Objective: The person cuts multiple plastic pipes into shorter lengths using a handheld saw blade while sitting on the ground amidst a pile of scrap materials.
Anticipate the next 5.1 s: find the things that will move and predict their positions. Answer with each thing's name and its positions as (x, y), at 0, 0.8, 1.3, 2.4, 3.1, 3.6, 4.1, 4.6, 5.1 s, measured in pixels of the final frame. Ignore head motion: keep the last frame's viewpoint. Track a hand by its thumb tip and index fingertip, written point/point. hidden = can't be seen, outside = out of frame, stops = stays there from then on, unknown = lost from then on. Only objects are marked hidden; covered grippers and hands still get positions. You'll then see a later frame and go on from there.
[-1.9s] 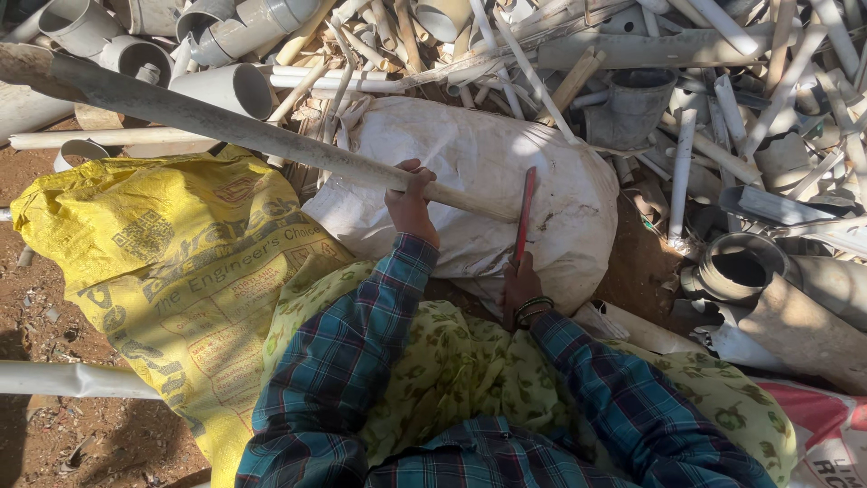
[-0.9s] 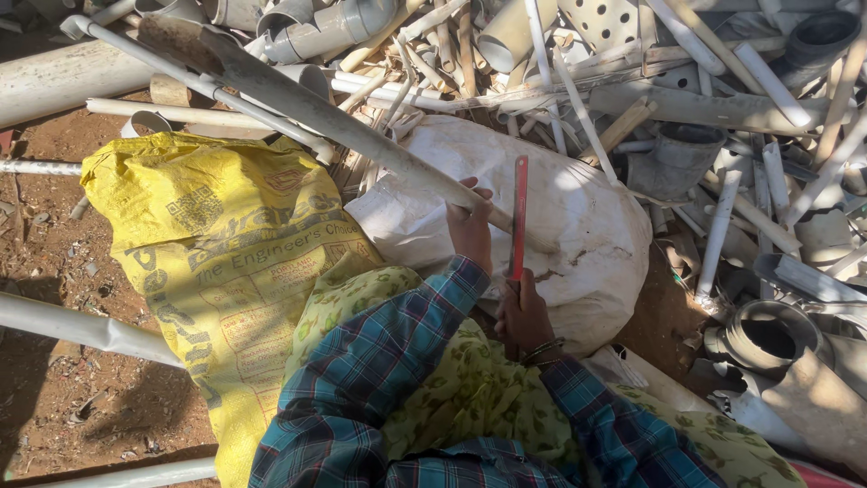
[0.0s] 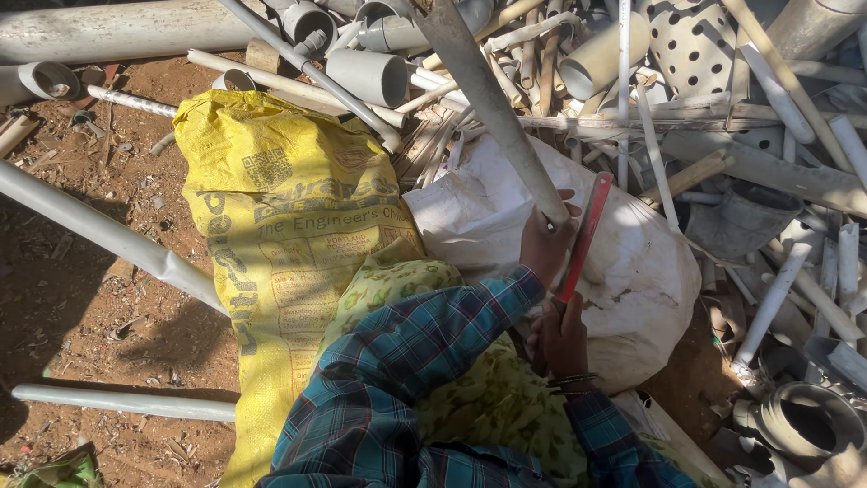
long grey plastic pipe: (499, 119) (496, 129) (480, 129) (433, 136) (454, 132) (462, 134) (471, 136) (471, 131) (504, 133)
red hacksaw blade: (580, 252) (578, 260) (567, 252) (577, 291) (574, 260) (583, 282) (589, 294) (583, 290) (583, 269)
left hand: (567, 226)/(565, 199) (567, 223)/(564, 215) (560, 224)/(556, 214) (531, 210)/(525, 197) (550, 216)/(550, 204) (549, 209)/(544, 198) (553, 207)/(545, 199) (555, 209)/(548, 201) (572, 215)/(564, 208)
right hand: (550, 307)/(559, 292) (546, 304)/(549, 297) (542, 306)/(547, 295) (543, 312)/(548, 314) (546, 308)/(552, 294) (548, 313)/(560, 306) (555, 313)/(561, 314) (549, 312)/(558, 306) (548, 310)/(548, 301)

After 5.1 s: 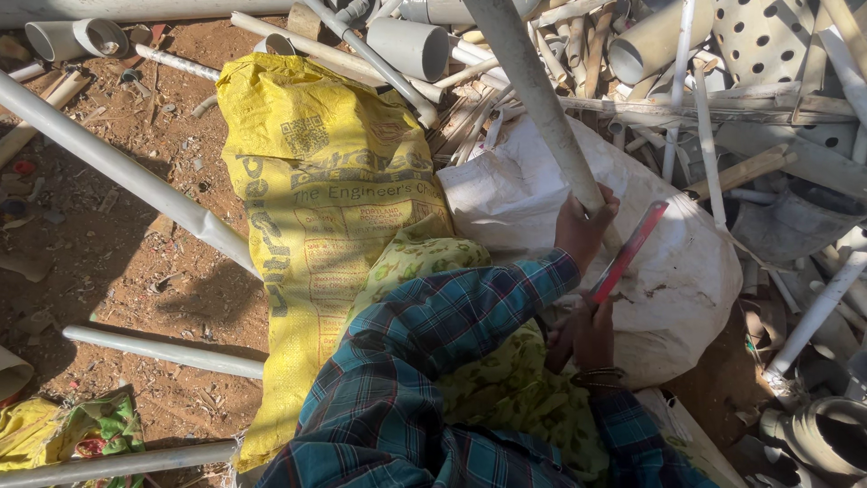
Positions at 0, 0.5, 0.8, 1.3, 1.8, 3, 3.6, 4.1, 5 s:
long grey plastic pipe: (549, 119) (586, 116) (537, 115) (546, 114) (565, 120) (521, 142) (516, 138) (506, 130) (490, 129)
red hacksaw blade: (620, 264) (625, 256) (628, 279) (623, 284) (626, 273) (630, 299) (612, 256) (604, 255) (617, 270)
left hand: (614, 207)/(606, 199) (621, 215)/(619, 192) (602, 193)/(592, 179) (609, 199)/(598, 189) (622, 207)/(607, 197) (597, 224)/(599, 210) (600, 245)/(603, 231) (597, 230)/(601, 213) (589, 210)/(585, 200)
right hand: (580, 304)/(581, 295) (586, 301)/(598, 285) (589, 302)/(597, 296) (590, 300)/(595, 302) (588, 300)/(589, 296) (588, 312)/(601, 314) (578, 309)/(582, 296) (569, 305)/(582, 295) (576, 303)/(605, 291)

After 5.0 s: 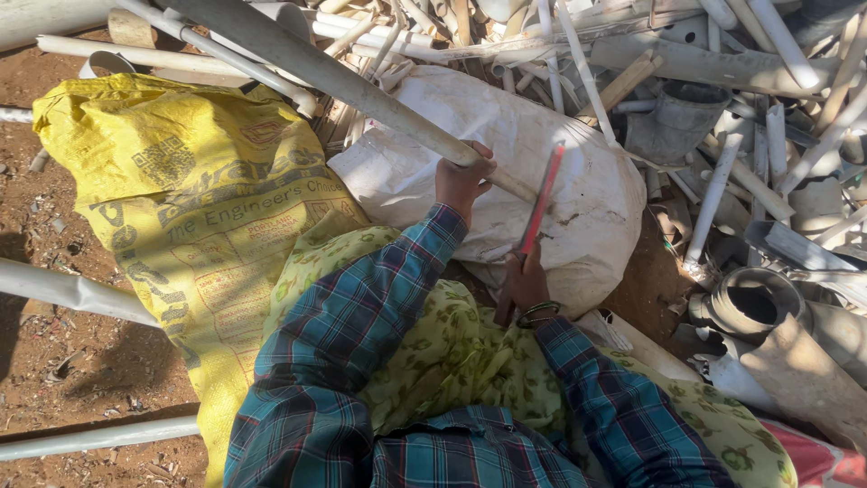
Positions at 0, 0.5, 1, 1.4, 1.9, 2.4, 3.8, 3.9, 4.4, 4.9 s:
long grey plastic pipe: (377, 106) (393, 86) (390, 88) (387, 96) (406, 90) (414, 82) (440, 85) (425, 97) (406, 98) (381, 104)
red hacksaw blade: (538, 214) (550, 227) (546, 222) (553, 224) (554, 224) (545, 211) (541, 188) (540, 193) (549, 209) (544, 220)
left hand: (495, 165)/(488, 156) (508, 149)/(502, 151) (504, 144)/(500, 151) (503, 144)/(500, 149) (517, 154)/(508, 156) (522, 160)/(516, 161) (532, 177)/(526, 172) (527, 169)/(520, 166) (520, 165)/(514, 161) (504, 162)/(500, 159)
right hand: (509, 255)/(533, 237) (518, 254)/(532, 242) (522, 252)/(533, 238) (524, 253)/(534, 241) (528, 253)/(534, 243) (522, 252)/(522, 240) stops

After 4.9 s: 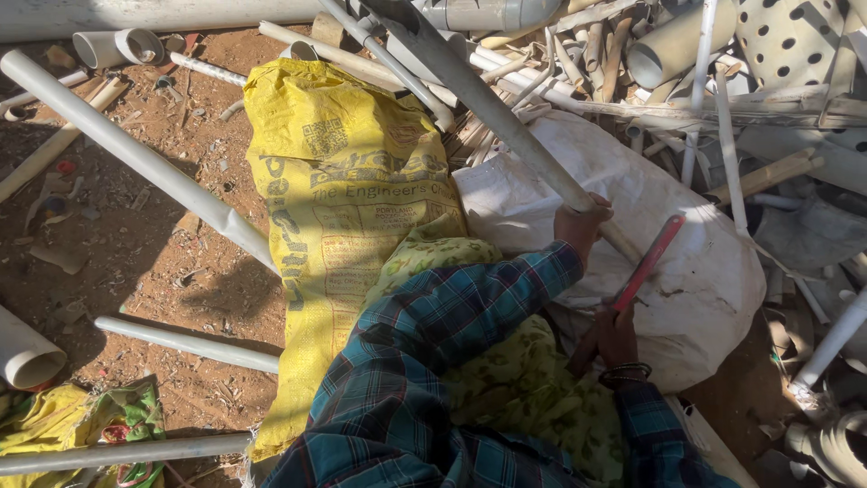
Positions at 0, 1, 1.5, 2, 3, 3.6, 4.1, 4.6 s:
long grey plastic pipe: (508, 126) (490, 111) (522, 107) (506, 146) (503, 182) (503, 182) (460, 175) (449, 168)
red hacksaw blade: (637, 278) (641, 277) (622, 256) (603, 255) (649, 263) (599, 250) (586, 258) (612, 277)
left hand: (613, 209)/(610, 205) (611, 246)/(615, 231) (625, 231)/(626, 219) (600, 216)/(595, 206) (597, 206)/(591, 207) (590, 212)/(587, 212) (566, 214)/(567, 211) (563, 211)/(560, 209)
right hand: (602, 301)/(630, 285) (601, 310)/(609, 299) (587, 309)/(592, 297) (580, 300)/(589, 288) (632, 293)/(642, 277) (598, 306)/(617, 275) (585, 313)/(606, 280) (594, 323)/(624, 295)

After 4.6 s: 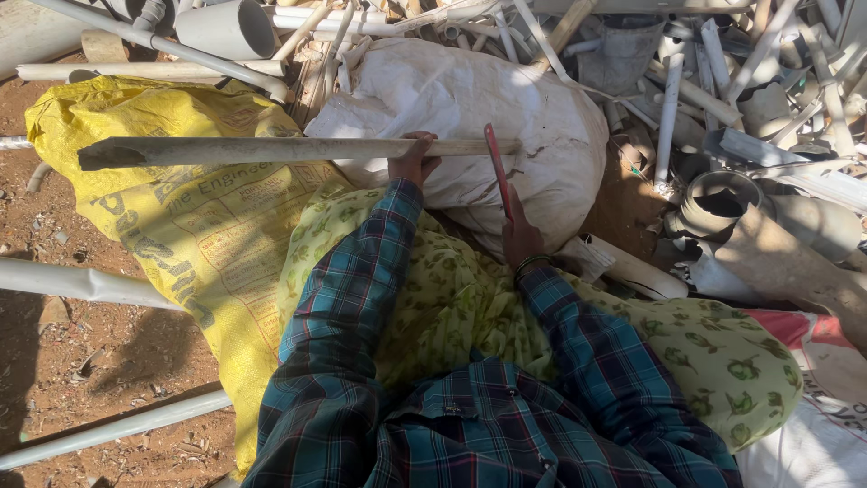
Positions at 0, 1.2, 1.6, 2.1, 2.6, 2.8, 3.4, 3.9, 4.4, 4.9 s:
long grey plastic pipe: (305, 149) (317, 154) (310, 91) (314, 72) (359, 74) (404, 73) (484, 24) outside (258, 35) (339, 196)
red hacksaw blade: (500, 176) (514, 184) (508, 155) (464, 136) (475, 127) (490, 129) (719, 101) (705, 105) (620, 92) (524, 115)
left hand: (432, 139)/(428, 138) (468, 159)/(464, 154) (373, 96)/(371, 92) (344, 102)/(338, 103) (380, 84)/(382, 87) (421, 67)/(418, 57) (510, 66)/(509, 61) (397, 13)/(394, 9) (300, 28)/(297, 23) (470, 148)/(466, 133)
right hand: (505, 223)/(516, 186) (511, 230)/(530, 190) (493, 226)/(500, 222) (454, 194)/(460, 181) (459, 189)/(470, 170) (470, 193)/(487, 171) (623, 156)/(656, 131) (621, 164)/(647, 142) (577, 140)/(597, 112) (530, 172)/(536, 136)

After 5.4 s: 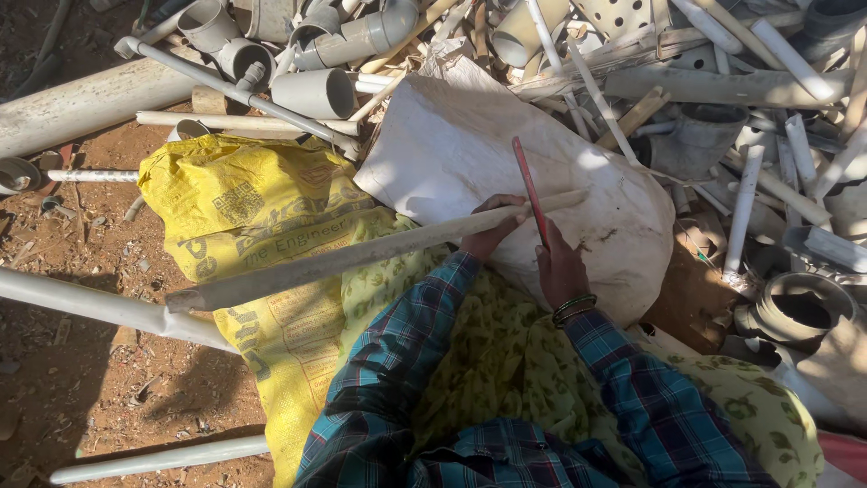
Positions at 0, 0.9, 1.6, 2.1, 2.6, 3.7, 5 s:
long grey plastic pipe: (393, 245) (341, 202) (351, 185) (415, 153) (411, 164) (416, 159) (382, 142)
red hacksaw blade: (532, 197) (558, 216) (552, 209) (578, 212) (580, 226) (577, 211) (549, 222)
left hand: (523, 217)/(520, 202) (510, 202)/(508, 193) (512, 204)/(505, 194) (529, 202)/(524, 199) (530, 202)/(524, 194) (533, 203)/(522, 193) (510, 184)/(499, 181)
right hand: (545, 244)/(558, 214) (556, 261)/(561, 241) (549, 255)/(554, 233) (570, 243)/(566, 243) (574, 248)/(568, 254) (572, 248)/(567, 252) (557, 270)/(566, 240)

